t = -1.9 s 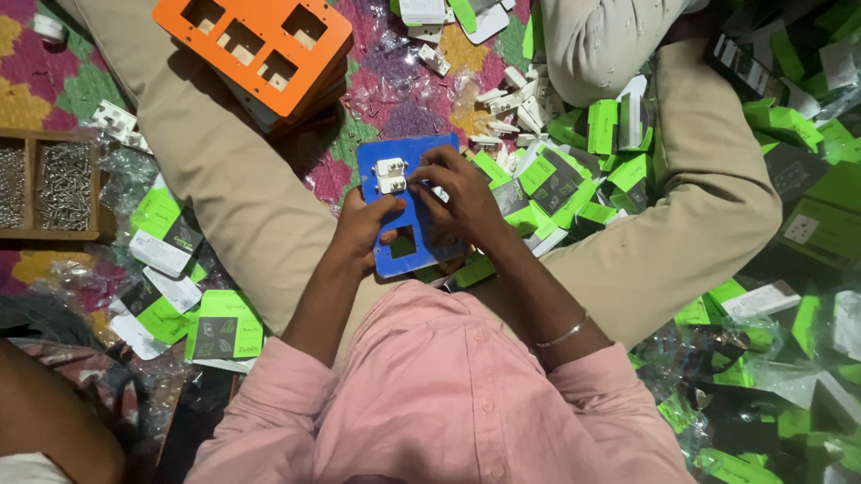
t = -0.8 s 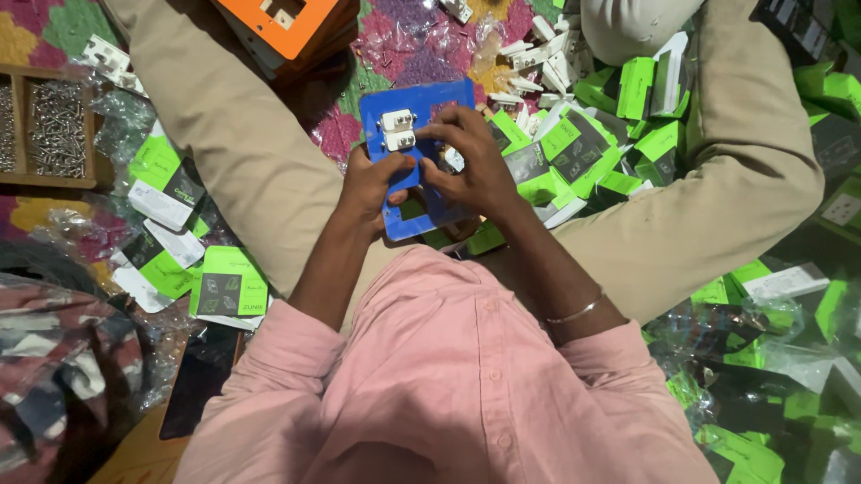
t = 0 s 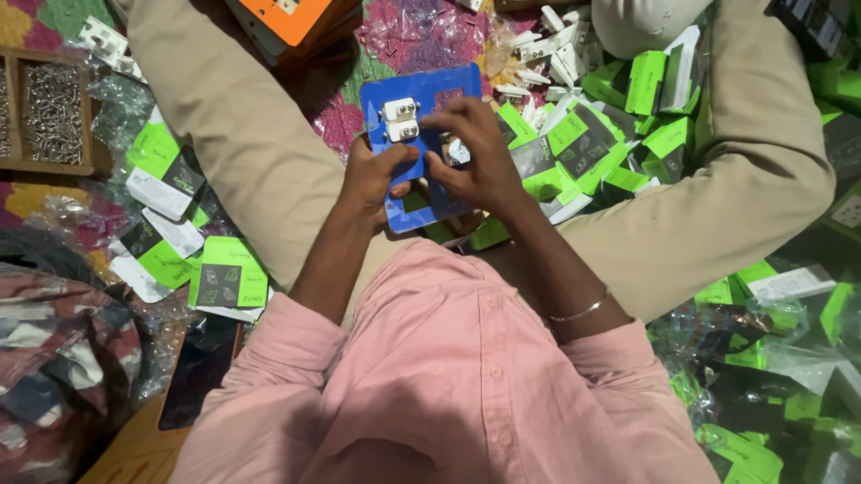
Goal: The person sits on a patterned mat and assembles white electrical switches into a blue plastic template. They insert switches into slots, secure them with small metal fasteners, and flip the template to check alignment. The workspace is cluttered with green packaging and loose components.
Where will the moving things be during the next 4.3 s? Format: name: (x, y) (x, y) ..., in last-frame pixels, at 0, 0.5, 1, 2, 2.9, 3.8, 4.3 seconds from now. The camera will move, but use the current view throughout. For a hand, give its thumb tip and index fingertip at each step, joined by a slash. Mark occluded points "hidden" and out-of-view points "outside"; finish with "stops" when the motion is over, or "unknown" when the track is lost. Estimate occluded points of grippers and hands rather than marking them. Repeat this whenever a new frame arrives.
blue plastic switch plate: (426, 147) (426, 143) (424, 143) (424, 134) (456, 70) (386, 66) (319, 56)
left hand: (411, 149)/(410, 134) (411, 148)/(413, 132) (408, 148)/(409, 132) (402, 141)/(409, 119) (409, 127)/(423, 110) (336, 87)/(351, 79) (268, 95)/(298, 71)
right hand: (431, 160)/(428, 122) (429, 160)/(426, 123) (427, 161)/(426, 123) (441, 149)/(446, 120) (538, 124)/(534, 107) (465, 158)/(466, 124) (479, 166)/(477, 150)

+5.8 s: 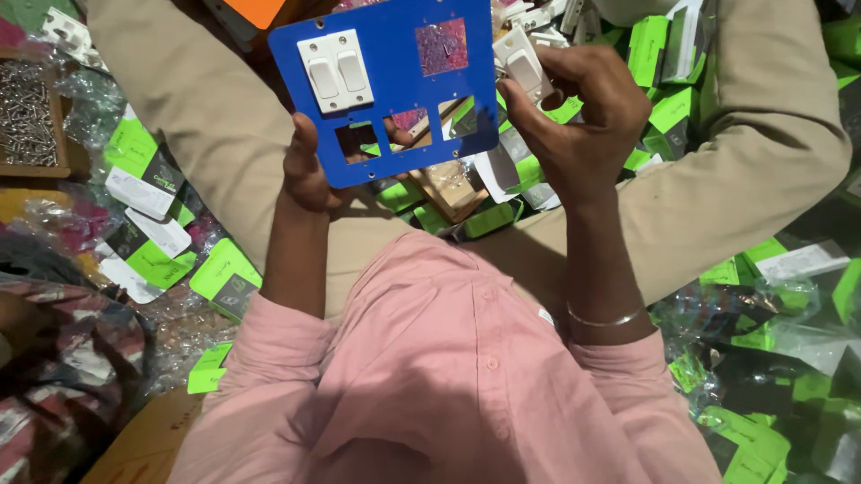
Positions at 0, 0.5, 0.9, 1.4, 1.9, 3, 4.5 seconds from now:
blue plastic switch plate: (390, 86) (402, 94) (424, 111) (440, 134) (365, 80) (419, 119) (442, 145)
white rocker switch: (522, 67) (527, 68) (494, 97) hidden hidden (520, 97) (494, 130)
left hand: (289, 119)/(377, 95) (305, 127)/(384, 102) (330, 133)/(402, 115) (356, 138)/(413, 123) (259, 93)/(340, 87) (326, 125)/(390, 116) (366, 152)/(410, 131)
right hand: (506, 83)/(536, 54) (508, 83)/(536, 54) (508, 103)/(509, 73) (501, 98)/(507, 87) (469, 133)/(464, 110) (525, 119)/(530, 73) (512, 118)/(504, 104)

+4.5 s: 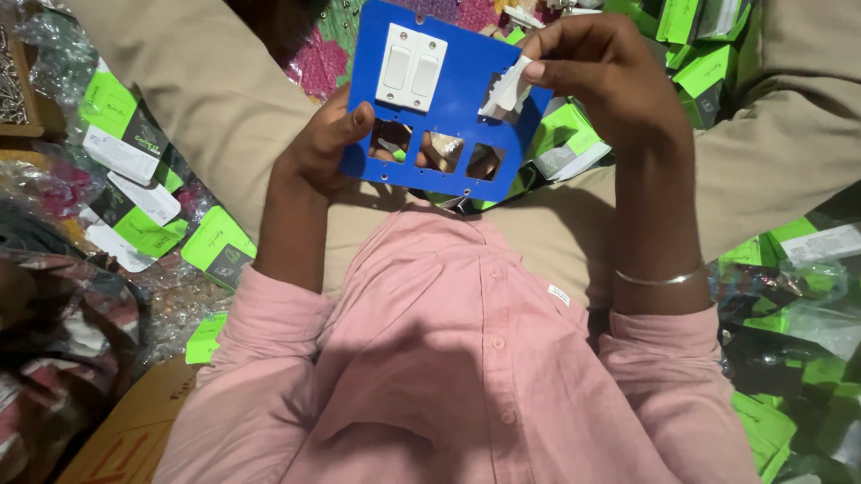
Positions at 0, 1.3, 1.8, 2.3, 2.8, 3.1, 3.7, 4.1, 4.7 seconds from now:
blue plastic switch plate: (449, 105) (434, 57) (425, 62) (429, 67) (440, 168) (425, 181) (429, 186) stops
white rocker switch: (509, 89) (500, 54) (491, 61) (488, 69) (468, 145) (451, 159) (455, 170) stops
left hand: (364, 111)/(413, 88) (445, 104)/(440, 74) (439, 106)/(430, 65) (395, 121)/(431, 86) (457, 133)/(426, 71) (449, 156)/(438, 119) (456, 164)/(436, 134) (447, 163)/(435, 132) (448, 164)/(439, 136)
right hand: (530, 75)/(521, 59) (529, 36)/(514, 29) (510, 50)/(525, 32) (505, 54)/(504, 33) (473, 129)/(468, 108) (453, 146)/(447, 129) (456, 162)/(457, 139) outside (506, 53)/(515, 53)

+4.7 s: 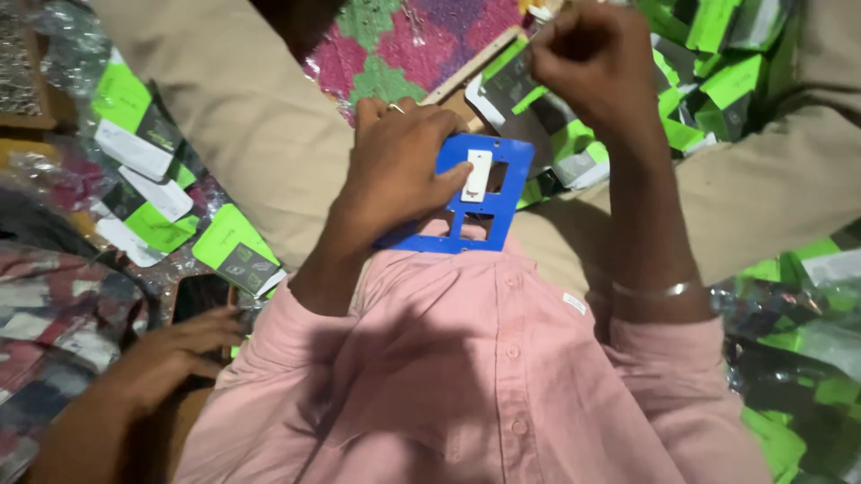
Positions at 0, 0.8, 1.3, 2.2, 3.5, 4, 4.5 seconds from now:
right hand: (534, 57)/(542, 57) (496, 177)/(495, 161) (493, 177)/(490, 160) (486, 170)/(493, 159) unknown

